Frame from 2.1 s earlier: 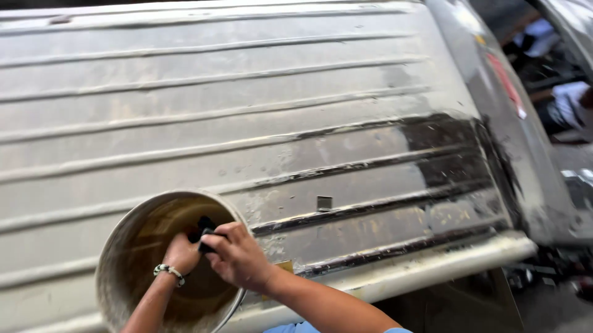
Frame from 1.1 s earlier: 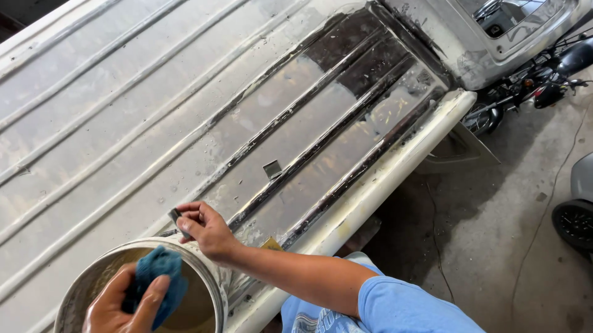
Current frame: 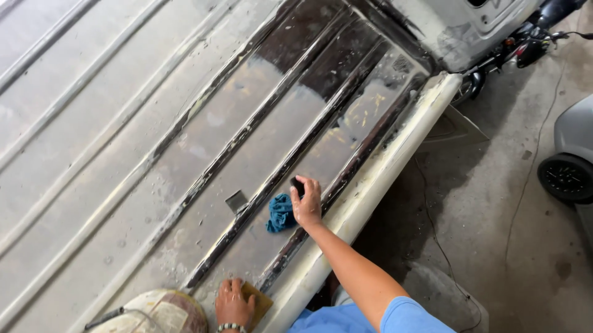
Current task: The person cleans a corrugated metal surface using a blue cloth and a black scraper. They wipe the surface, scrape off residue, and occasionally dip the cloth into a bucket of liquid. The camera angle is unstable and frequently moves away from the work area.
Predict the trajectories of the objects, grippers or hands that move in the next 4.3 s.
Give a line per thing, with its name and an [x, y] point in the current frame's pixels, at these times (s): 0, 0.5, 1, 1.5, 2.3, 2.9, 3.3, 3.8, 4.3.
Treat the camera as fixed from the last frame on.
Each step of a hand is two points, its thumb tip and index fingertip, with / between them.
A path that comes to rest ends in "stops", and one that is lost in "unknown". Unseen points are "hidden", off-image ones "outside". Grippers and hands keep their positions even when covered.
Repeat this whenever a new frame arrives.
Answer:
yellow square sheet: [254, 302] [255, 290] [261, 280] [241, 210] [292, 74] [310, 53] stops
left hand: [252, 297]/[241, 280] [255, 295]/[245, 269] [250, 271]/[250, 268] [239, 200]/[223, 188] [274, 64]/[264, 68] [286, 222]/[276, 202] [284, 224]/[279, 213] [289, 219]/[281, 205] [286, 210]/[283, 194]

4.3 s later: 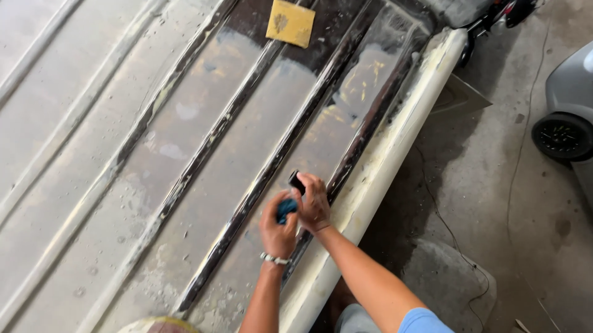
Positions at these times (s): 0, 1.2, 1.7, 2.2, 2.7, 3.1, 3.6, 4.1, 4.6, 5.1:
blue cloth: [285, 210] [239, 204] [238, 204] [238, 203] [241, 205] [243, 203] [239, 203] [238, 204] [235, 210] [245, 212]
black scraper block: [296, 182] [308, 145] [297, 175] [287, 204] [290, 223] [303, 219] [298, 199] [296, 192] [303, 184] [310, 176]
left hand: [290, 213]/[284, 195] [245, 205]/[235, 202] [247, 204]/[238, 202] [247, 203]/[238, 199] [250, 204]/[239, 200] [250, 204]/[240, 200] [248, 203]/[238, 199] [248, 204]/[238, 200] [244, 207]/[235, 194] [301, 193]/[303, 161]
right hand: [294, 188]/[300, 174] [295, 161]/[299, 164] [291, 166]/[296, 159] [284, 213]/[290, 201] [293, 224]/[298, 211] [304, 221]/[310, 206] [299, 205]/[303, 195] [295, 204]/[297, 197] [303, 193]/[302, 186] [310, 180]/[314, 169]

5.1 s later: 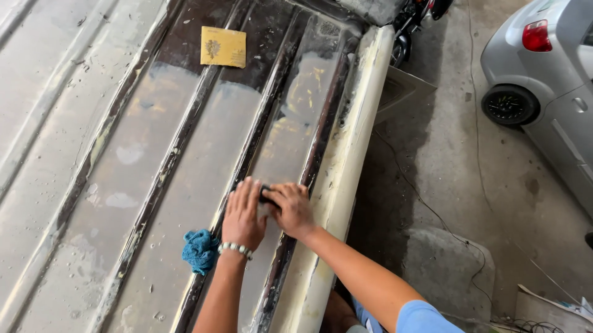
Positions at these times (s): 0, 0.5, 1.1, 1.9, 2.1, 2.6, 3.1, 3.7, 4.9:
black scraper block: [266, 194] [275, 203] [296, 184] hidden hidden hidden [288, 216] hidden [288, 225]
left hand: [262, 214]/[254, 182] [276, 211]/[277, 189] [286, 195]/[297, 185] [294, 200]/[300, 188] [289, 216]/[297, 204] [279, 234]/[288, 221] [283, 222]/[289, 210] [288, 210]/[294, 197] [283, 238]/[289, 225]
right hand: [268, 198]/[269, 186] [295, 153]/[305, 135] [303, 153]/[309, 138] [304, 154]/[309, 135] [302, 149]/[305, 133] [304, 145]/[311, 130] [301, 146]/[310, 131] stops

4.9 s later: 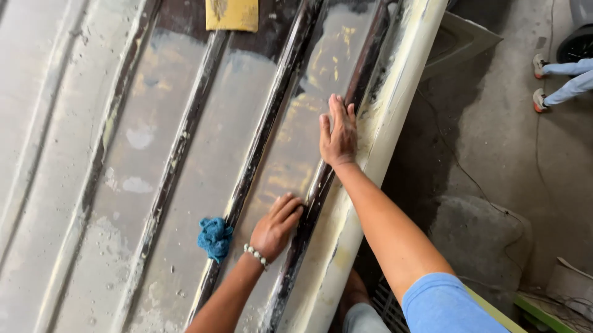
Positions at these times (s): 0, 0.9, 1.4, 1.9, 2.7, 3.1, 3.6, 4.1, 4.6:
black scraper block: [300, 207] [313, 166] [317, 159] [321, 151] [311, 169] [303, 170] [292, 171] [275, 181] [248, 184]
left hand: [294, 220]/[301, 208] [306, 182]/[316, 168] [306, 166]/[318, 155] [310, 164]/[322, 153] [305, 173]/[314, 161] [301, 171]/[309, 154] [289, 184]/[293, 169] [244, 181]/[238, 163] [240, 182]/[235, 162]
right hand: [324, 112]/[335, 91] [326, 99]/[335, 75] [345, 83]/[357, 61] [345, 81]/[355, 60] [340, 78]/[352, 57] [336, 80]/[346, 59] [329, 73]/[338, 53] [272, 197]/[270, 180] [247, 195]/[248, 190]

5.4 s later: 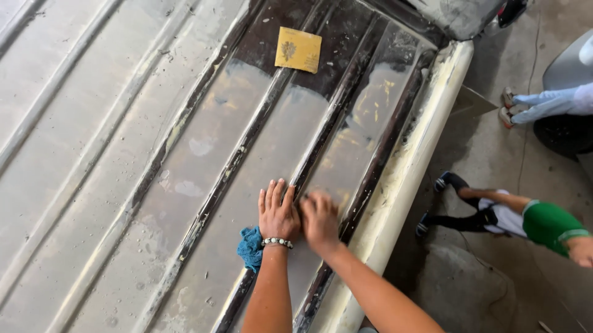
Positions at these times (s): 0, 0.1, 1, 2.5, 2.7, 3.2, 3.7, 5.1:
black scraper block: hidden hidden [328, 153] hidden hidden [303, 207] hidden hidden
left hand: [290, 205]/[292, 185] [291, 206]/[292, 185] [289, 203]/[292, 185] [292, 207]/[292, 186] [289, 206]/[288, 186] [289, 202]/[284, 184] [286, 204]/[283, 187] [267, 222]/[264, 202]
right hand: [311, 195]/[311, 187] [310, 194]/[309, 189] [323, 160]/[327, 163] [320, 169]/[323, 171] [308, 194]/[311, 191] [301, 212]/[301, 209] [308, 193]/[309, 190] [289, 228]/[292, 223]

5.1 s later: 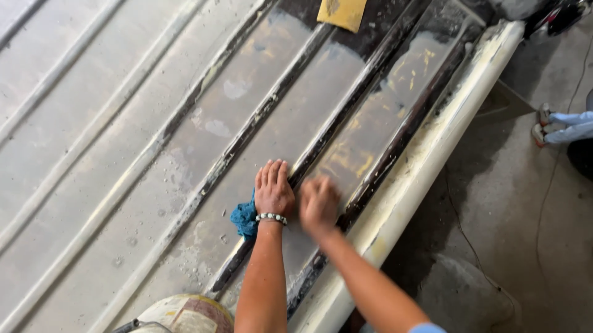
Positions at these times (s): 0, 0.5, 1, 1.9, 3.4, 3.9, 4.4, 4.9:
blue cloth: [245, 218] [245, 218] [245, 218] [245, 218] [331, 211] [336, 191] [331, 195] outside
black scraper block: hidden [305, 191] hidden hidden hidden hidden hidden [325, 203]
left hand: [284, 182]/[284, 162] [287, 181]/[285, 163] [294, 178]/[288, 162] [297, 190]/[309, 167] [359, 227]/[345, 216] [363, 213]/[352, 209] [350, 229]/[330, 217] outside
right hand: [305, 190]/[308, 186] [303, 195]/[302, 190] [331, 149]/[341, 143] [334, 152]/[337, 151] [330, 181]/[313, 196] [315, 197]/[311, 218] [313, 179]/[310, 185] [319, 195]/[321, 190]

